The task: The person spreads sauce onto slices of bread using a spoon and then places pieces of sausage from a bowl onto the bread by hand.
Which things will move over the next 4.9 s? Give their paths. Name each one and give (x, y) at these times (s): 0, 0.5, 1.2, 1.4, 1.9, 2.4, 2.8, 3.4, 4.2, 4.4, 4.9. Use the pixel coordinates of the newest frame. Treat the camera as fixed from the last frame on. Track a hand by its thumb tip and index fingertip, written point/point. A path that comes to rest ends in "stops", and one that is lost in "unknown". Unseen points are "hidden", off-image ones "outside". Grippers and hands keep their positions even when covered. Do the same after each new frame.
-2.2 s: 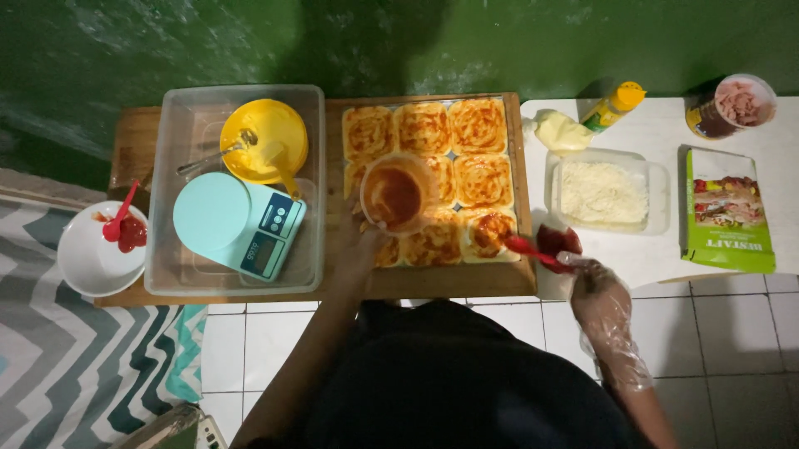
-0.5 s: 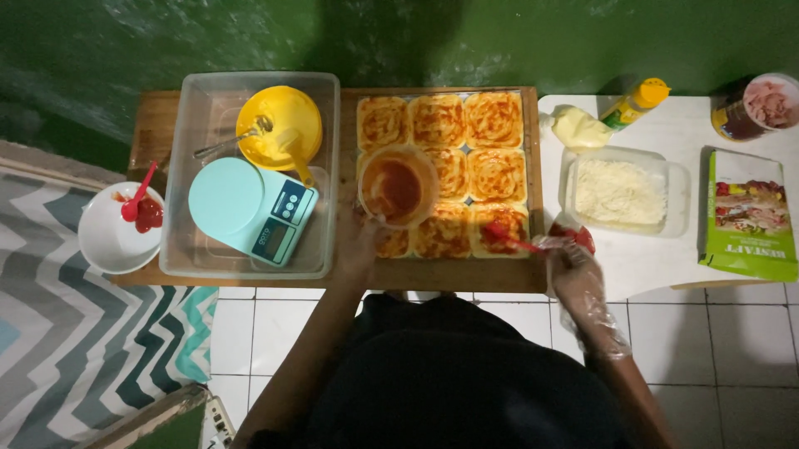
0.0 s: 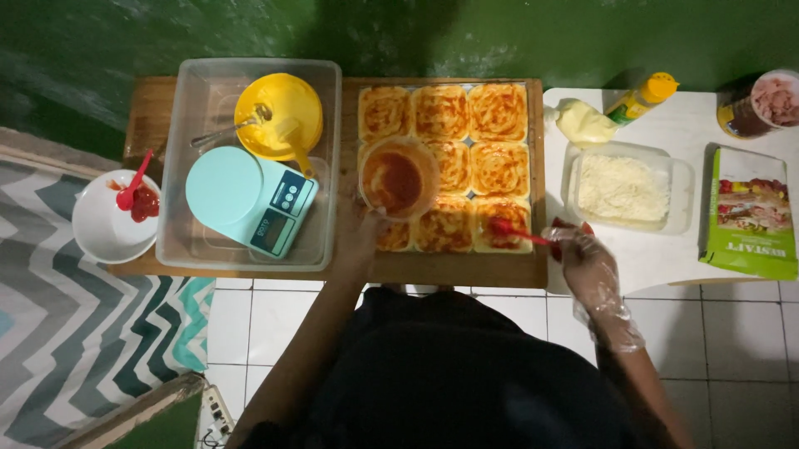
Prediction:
clear plastic tub of sauce: (398, 178) (393, 180) (393, 177) (394, 177) (396, 178) (396, 178) (395, 179) (396, 177) (386, 176) stops
red plastic spoon: (517, 232) (518, 232) (507, 235) (513, 222) (504, 238) (506, 237) (520, 236) (529, 231) (545, 217) (545, 219) (531, 224)
left hand: (384, 209)/(360, 178) (378, 209)/(352, 183) (379, 209)/(355, 181) (382, 209)/(357, 179) (380, 207)/(350, 182) (380, 208)/(363, 185) (377, 205)/(360, 176) (379, 205)/(355, 181) (369, 203)/(348, 175) (361, 208)/(341, 177) (363, 205)/(342, 184)
right hand: (566, 243)/(553, 237) (564, 240)/(549, 235) (549, 239)/(543, 233) (558, 228)/(554, 227) (545, 233)/(537, 231) (547, 235)/(542, 230) (561, 233)/(551, 231) (569, 226)/(557, 225) (582, 192)/(580, 199) (581, 200)/(582, 206) (569, 206)/(567, 215)

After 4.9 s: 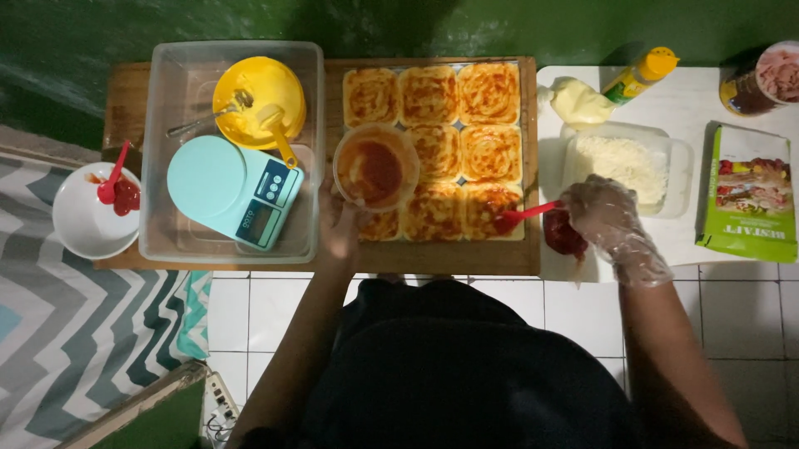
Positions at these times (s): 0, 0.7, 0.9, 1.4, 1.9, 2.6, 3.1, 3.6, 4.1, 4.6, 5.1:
clear plastic tub of sauce: (376, 167) (382, 165) (378, 163) (374, 163) (371, 165) (369, 165) (393, 166) (452, 190) (536, 218) (717, 89) (688, 90)
red plastic spoon: (527, 213) (515, 219) (526, 223) (537, 201) (532, 174) (532, 173) (531, 197) (477, 192) (546, 253) (717, 105) (691, 99)
cup of sliced sausage: (765, 79) (765, 79) (765, 79) (765, 79) (765, 79) (765, 79) (765, 79) (765, 79) (765, 79) (765, 79) outside
left hand: (353, 197)/(332, 175) (358, 197)/(343, 163) (353, 197)/(335, 166) (352, 197)/(333, 163) (348, 198)/(328, 168) (349, 195)/(329, 164) (367, 199)/(369, 187) (432, 201)/(409, 168) (498, 211)/(494, 172) (462, 157)/(457, 144) (417, 161)/(408, 156)
right hand: (566, 195)/(563, 204) (565, 200)/(560, 206) (570, 204)/(566, 208) (578, 181)/(573, 185) (568, 151)/(567, 156) (573, 154)/(574, 156) (578, 192)/(577, 202) (525, 198)/(511, 193) (590, 216)/(585, 199) (730, 111)/(730, 115) (757, 103)/(775, 102)

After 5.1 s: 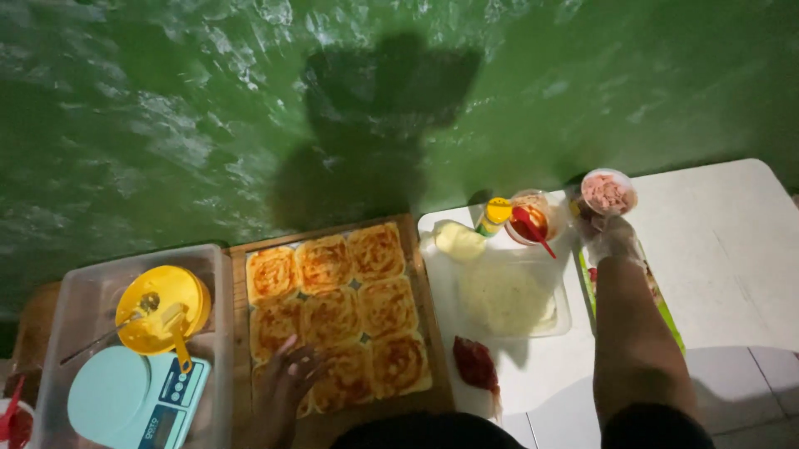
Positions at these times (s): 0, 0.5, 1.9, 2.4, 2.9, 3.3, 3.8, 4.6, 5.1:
cup of sliced sausage: (605, 197) (611, 181) (328, 377) (346, 370) (354, 356) (348, 349) (321, 348) (279, 399) (285, 399)
left hand: (293, 354)/(294, 341) (317, 355)/(314, 343) (268, 421)/(270, 381) (295, 414)/(290, 374) (303, 401)/(298, 364) (297, 391)/(293, 357) (270, 390)/(267, 359) outside/(237, 415) (224, 446)/(235, 411)
right hand: (574, 226)/(588, 222) (593, 205)/(594, 212) (289, 411)/(282, 386) (307, 389)/(300, 390) (311, 378)/(305, 374) (304, 376)/(299, 372) (268, 336)/(268, 332) (278, 266)/(278, 263) (284, 266)/(283, 268)

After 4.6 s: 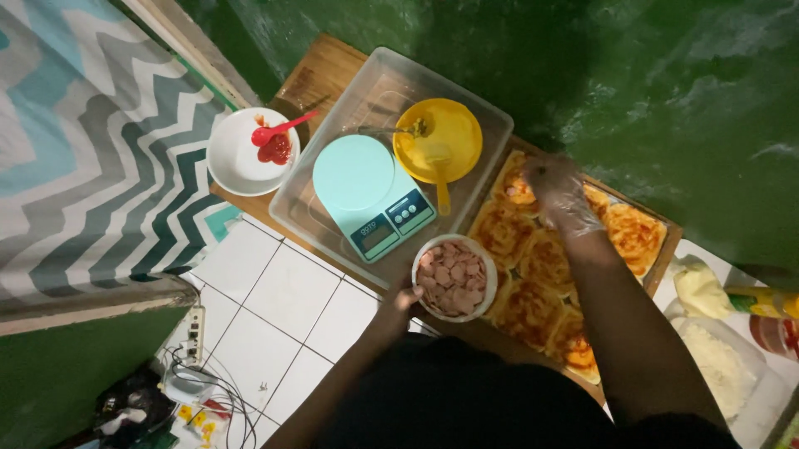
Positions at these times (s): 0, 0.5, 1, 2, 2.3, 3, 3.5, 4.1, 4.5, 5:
cup of sliced sausage: (453, 278) (463, 284) (461, 280) (464, 282) (462, 280) (471, 285) (496, 275) (515, 294) (513, 291) (498, 291)
left hand: (421, 286)/(426, 262) (433, 287)/(434, 261) (428, 287)/(432, 262) (429, 289)/(436, 259) (428, 286)/(434, 256) (435, 290)/(439, 267) (465, 277)/(467, 242) (487, 290)/(488, 257) (480, 293)/(483, 257) (467, 293)/(470, 267)
right hand: (528, 173)/(528, 170) (524, 175)/(521, 176) (532, 167)/(530, 165) (568, 175)/(571, 183) (568, 193)/(566, 190) (553, 197)/(557, 197) (530, 259)/(525, 249) (560, 311)/(533, 294) (531, 303)/(522, 292) (557, 230)/(555, 223)

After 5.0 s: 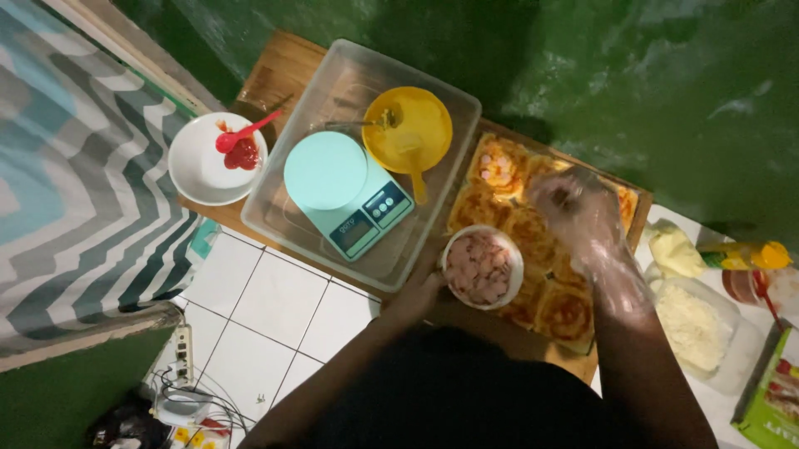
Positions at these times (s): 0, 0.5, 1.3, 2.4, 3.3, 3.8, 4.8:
cup of sliced sausage: (482, 267) (458, 261) (514, 279) (479, 268) (493, 258) (512, 261) (503, 262)
left hand: (451, 273)/(452, 248) (426, 271)/(427, 236) (483, 277)/(484, 244) (444, 270)/(447, 255) (461, 261)/(462, 233) (479, 260)/(479, 233) (472, 262)/(473, 236)
right hand: (531, 198)/(529, 192) (501, 167)/(509, 165) (516, 273)/(508, 258) (539, 199)/(545, 197) (541, 170)/(540, 169) (510, 248)/(505, 238) (569, 199)/(575, 193)

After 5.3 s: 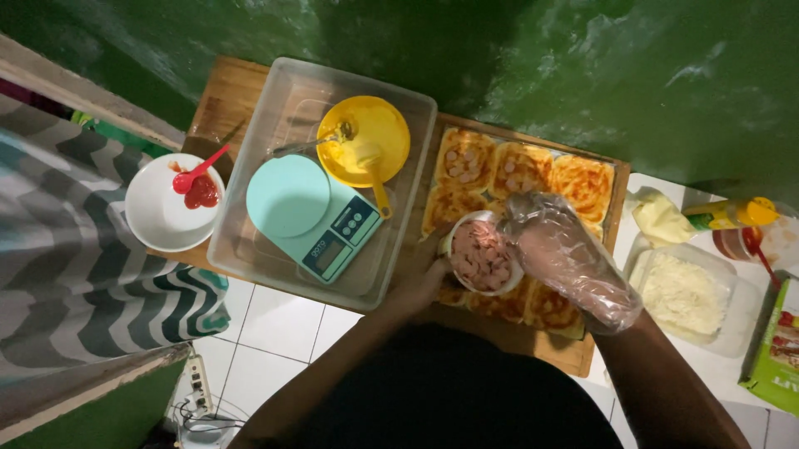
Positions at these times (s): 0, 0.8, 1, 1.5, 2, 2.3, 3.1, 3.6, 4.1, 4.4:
cup of sliced sausage: (486, 253) (474, 254) (471, 251) (471, 249) (467, 251) (468, 247) (505, 271) (494, 269) (477, 271) (479, 268)
left hand: (455, 258)/(452, 229) (442, 258)/(449, 242) (437, 259)/(436, 230) (434, 257)/(437, 230) (435, 258)/(438, 237) (436, 255)/(439, 225) (476, 269)/(477, 234) (462, 275)/(466, 251) (442, 279)/(448, 255) (443, 276)/(450, 255)
right hand: (503, 237)/(501, 222) (566, 174)/(565, 169) (567, 167)/(564, 160) (537, 162)/(537, 153) (535, 155)/(538, 149) (541, 162)/(536, 155) (543, 254)/(525, 239) (588, 219)/(582, 211) (576, 201)/(570, 194) (577, 200)/(578, 192)

